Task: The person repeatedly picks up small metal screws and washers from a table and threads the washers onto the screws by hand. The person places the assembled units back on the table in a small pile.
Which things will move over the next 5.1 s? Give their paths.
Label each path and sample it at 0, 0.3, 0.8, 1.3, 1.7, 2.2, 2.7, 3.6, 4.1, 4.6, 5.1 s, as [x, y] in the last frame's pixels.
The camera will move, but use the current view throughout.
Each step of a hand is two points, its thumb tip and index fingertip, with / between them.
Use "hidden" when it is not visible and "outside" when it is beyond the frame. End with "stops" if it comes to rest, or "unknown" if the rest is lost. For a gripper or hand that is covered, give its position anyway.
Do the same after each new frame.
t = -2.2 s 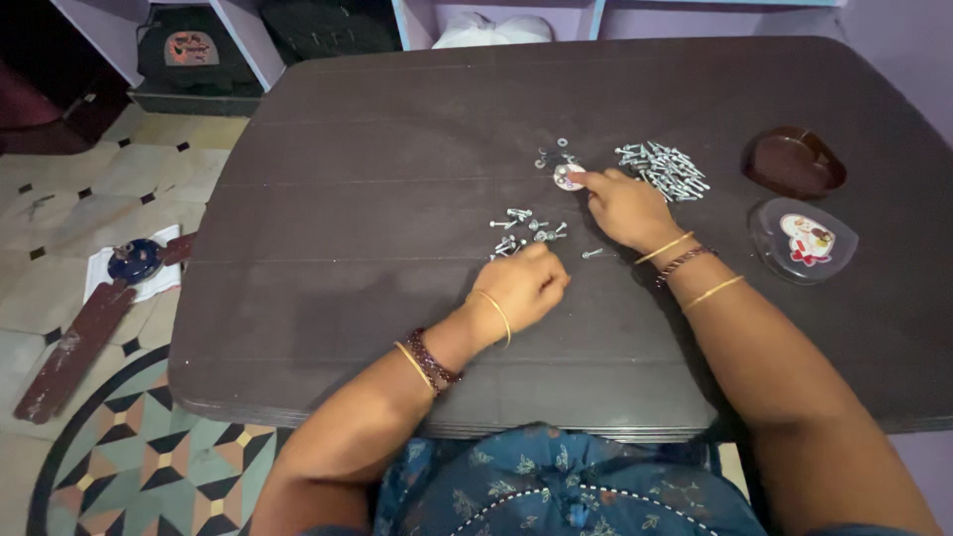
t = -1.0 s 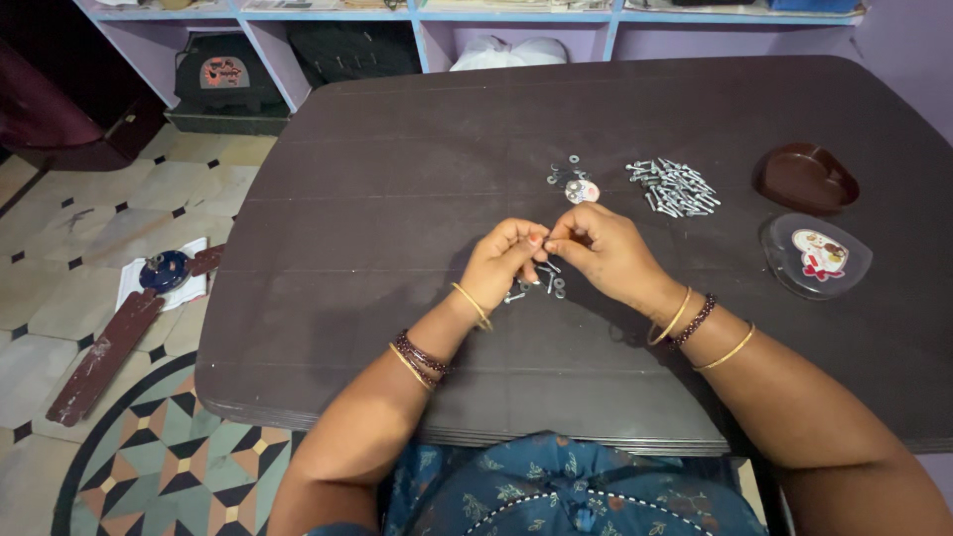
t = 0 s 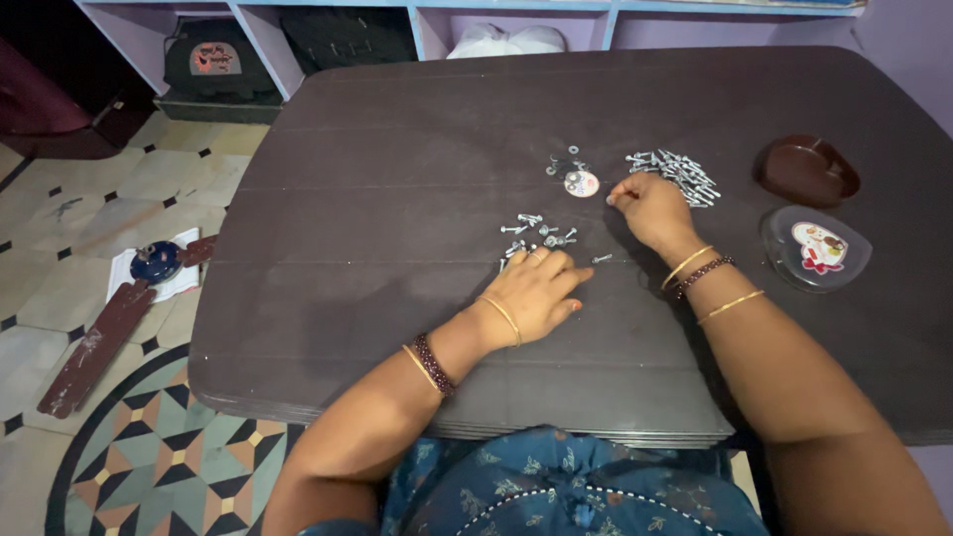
small metal washer: [608, 201] [603, 194] [596, 193] [589, 188] hidden hidden hidden hidden hidden hidden hidden
small metal washer: hidden hidden hidden hidden hidden hidden hidden [555, 258] [558, 247] [560, 253] [617, 200]
left hand: [575, 307]/[588, 274] [578, 314]/[588, 289] [527, 259]/[551, 242] [515, 246]/[532, 233] [553, 286]/[555, 272] [545, 295]/[542, 284] [540, 289]/[537, 280] [551, 261]/[559, 245] [549, 250]/[549, 256] [552, 252]/[551, 259] [533, 280]/[529, 272]
right hand: [614, 197]/[614, 197] [607, 188]/[613, 185] [612, 202]/[605, 195] [601, 199]/[594, 190] [591, 207]/[591, 196] [562, 251]/[563, 243] [562, 277]/[552, 256] [563, 260]/[565, 254] [566, 260]/[557, 237] [561, 266]/[562, 247] [620, 207]/[624, 199]

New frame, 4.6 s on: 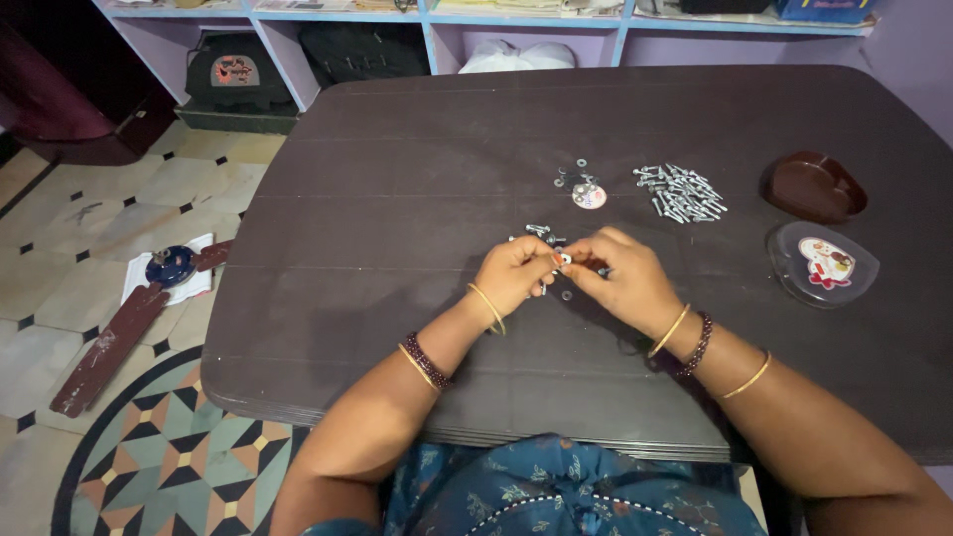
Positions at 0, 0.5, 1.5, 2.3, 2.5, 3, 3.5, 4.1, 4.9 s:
small metal washer: [566, 259] [623, 207] [594, 190] hidden hidden hidden hidden hidden hidden
small metal washer: hidden hidden hidden [547, 248] [553, 248] [546, 251] [551, 250] [552, 252] [604, 204]
left hand: [558, 258]/[557, 265] [539, 285]/[535, 277] [523, 243]/[528, 236] [543, 250]/[544, 234] [549, 251]/[551, 247] [543, 251]/[538, 257] [545, 250]/[544, 248] [543, 252]/[544, 247] [555, 294]/[567, 283]
right hand: [567, 271]/[568, 253] [626, 214]/[630, 207] [600, 202]/[604, 186] [554, 258]/[552, 248] [560, 248]/[559, 242] [553, 258]/[546, 246] [559, 252]/[557, 252] [559, 250]/[556, 255] [616, 204]/[609, 207]

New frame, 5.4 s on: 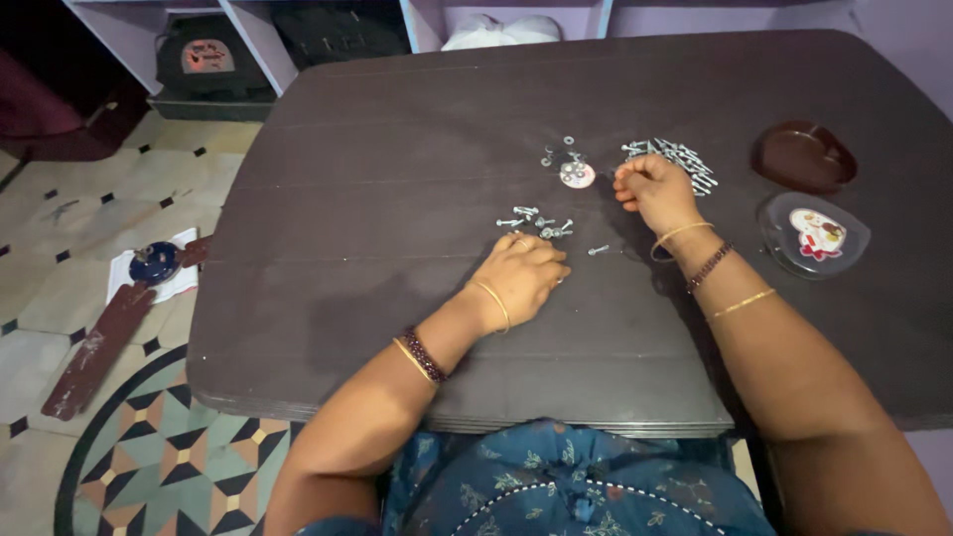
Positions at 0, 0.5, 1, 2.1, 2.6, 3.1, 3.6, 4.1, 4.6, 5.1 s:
small metal washer: [614, 177] [590, 172] hidden hidden hidden hidden hidden hidden hidden hidden
small metal washer: [557, 284] [557, 284] hidden [553, 252] [556, 251] [550, 247] [563, 249] [597, 206] [600, 173] [593, 167]
silver screw with washer: [597, 250] [597, 250] [597, 250] [574, 266] hidden hidden hidden [585, 266] stops
left hand: [549, 285]/[565, 273] [529, 244]/[540, 237] [545, 286]/[544, 288] [549, 275]/[544, 259] [549, 252]/[548, 234] [548, 247]/[550, 253] [561, 252]/[561, 245] [544, 240]/[547, 228] [523, 232]/[530, 223] [524, 232]/[526, 224]
right hand: [624, 171]/[618, 175] [597, 168]/[595, 168] [583, 238]/[581, 231] [569, 256]/[560, 246] [557, 261]/[567, 255] [560, 258]/[553, 238] [569, 254]/[574, 248] [604, 210]/[610, 206] [610, 174]/[607, 173] [602, 185]/[598, 162]

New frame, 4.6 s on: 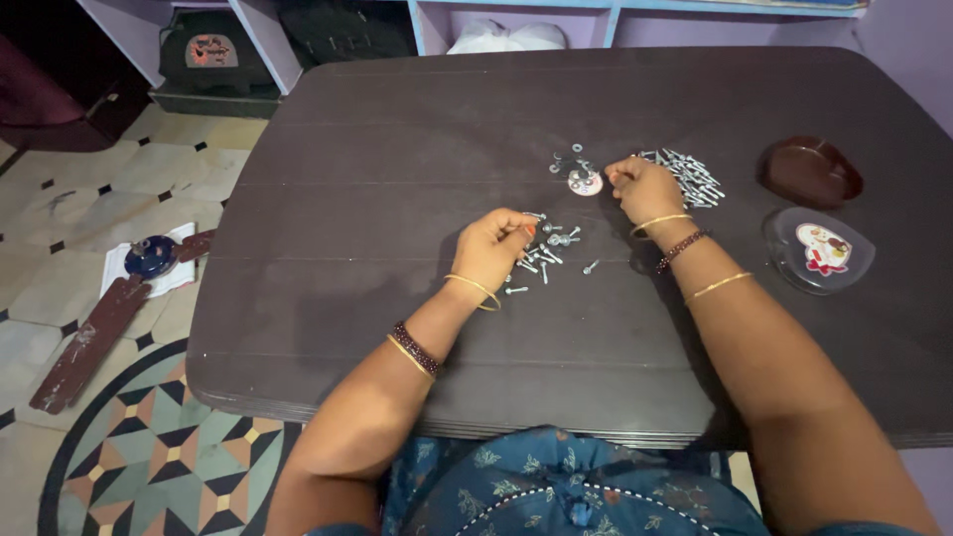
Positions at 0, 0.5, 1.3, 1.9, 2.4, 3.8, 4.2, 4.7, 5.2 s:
left hand: [526, 231]/[533, 223] [527, 231]/[529, 224] [534, 240]/[536, 236] [538, 233]/[538, 219] [551, 245]/[555, 236] stops
right hand: [614, 175]/[611, 175] [605, 187]/[602, 163] [563, 247]/[562, 233] [545, 241]/[551, 227] [560, 258]/[554, 245] [570, 229]/[578, 243] [560, 245]/[566, 234] [566, 237]/[571, 230] [560, 230]/[569, 251]

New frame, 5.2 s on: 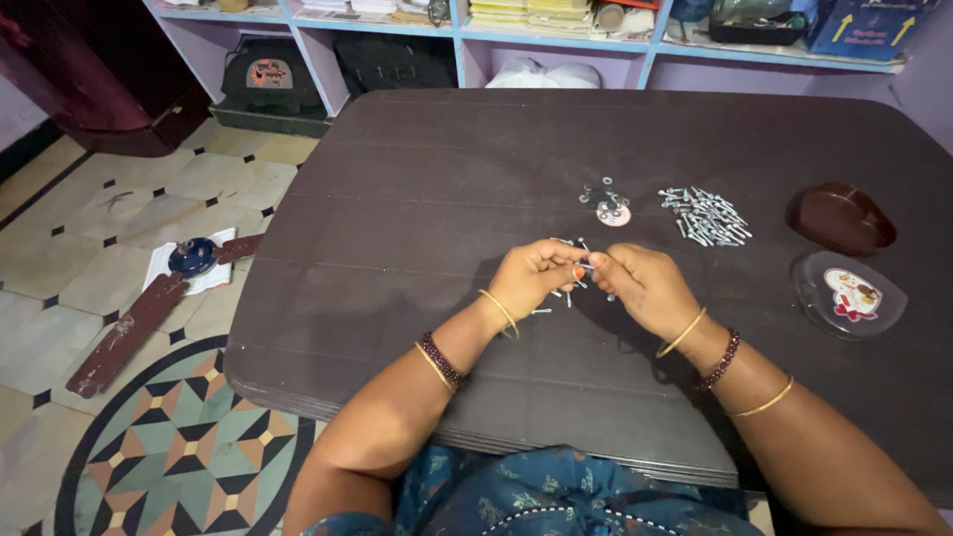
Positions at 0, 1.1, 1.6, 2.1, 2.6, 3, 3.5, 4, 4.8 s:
right hand: [592, 257]/[599, 278] [593, 266]/[595, 262] [591, 275]/[595, 256] [592, 263]/[587, 275] [593, 267]/[589, 275] [592, 276]/[597, 266] [597, 263]/[596, 268] [592, 276]/[597, 267] [586, 283]/[583, 262]

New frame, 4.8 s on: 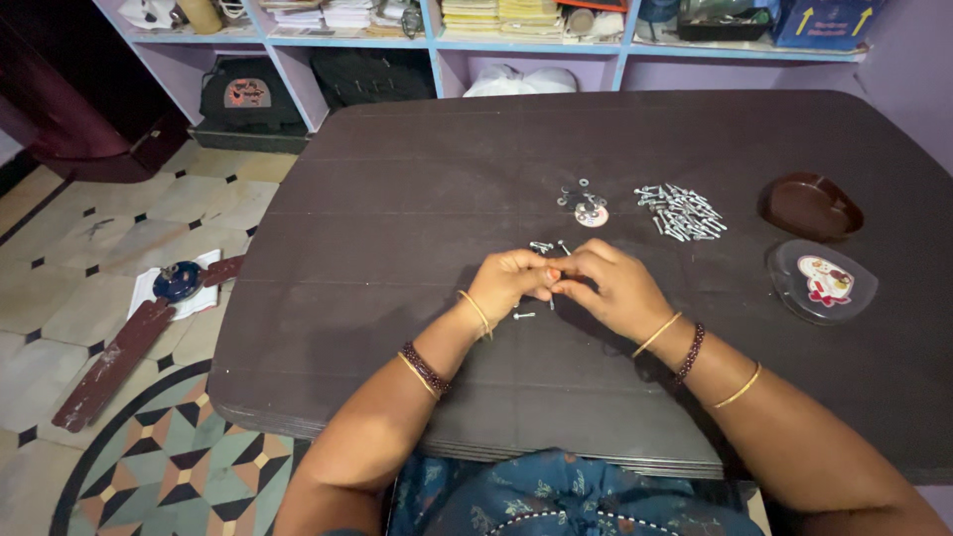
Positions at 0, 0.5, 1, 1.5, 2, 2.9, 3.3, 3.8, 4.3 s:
small metal washer: hidden [623, 243] [592, 209] hidden hidden hidden hidden hidden hidden
silver screw: [554, 270] [554, 282] [544, 263] [543, 252] [564, 282] [743, 192] [734, 200] [723, 206] [696, 242]
left hand: [552, 271]/[557, 272] [547, 280]/[553, 265] [534, 267]/[544, 253] [535, 263]/[537, 248] [562, 280]/[567, 263] [542, 290]/[534, 279] [536, 278]/[532, 270] [540, 278]/[535, 276] [553, 289]/[537, 280]
right hand: [560, 287]/[557, 266] [625, 243]/[617, 232] [598, 222]/[597, 218] [585, 232]/[582, 225] [565, 295]/[572, 283] [742, 203]/[744, 189] [733, 207]/[734, 192] [723, 213]/[723, 197] [702, 247]/[698, 237]

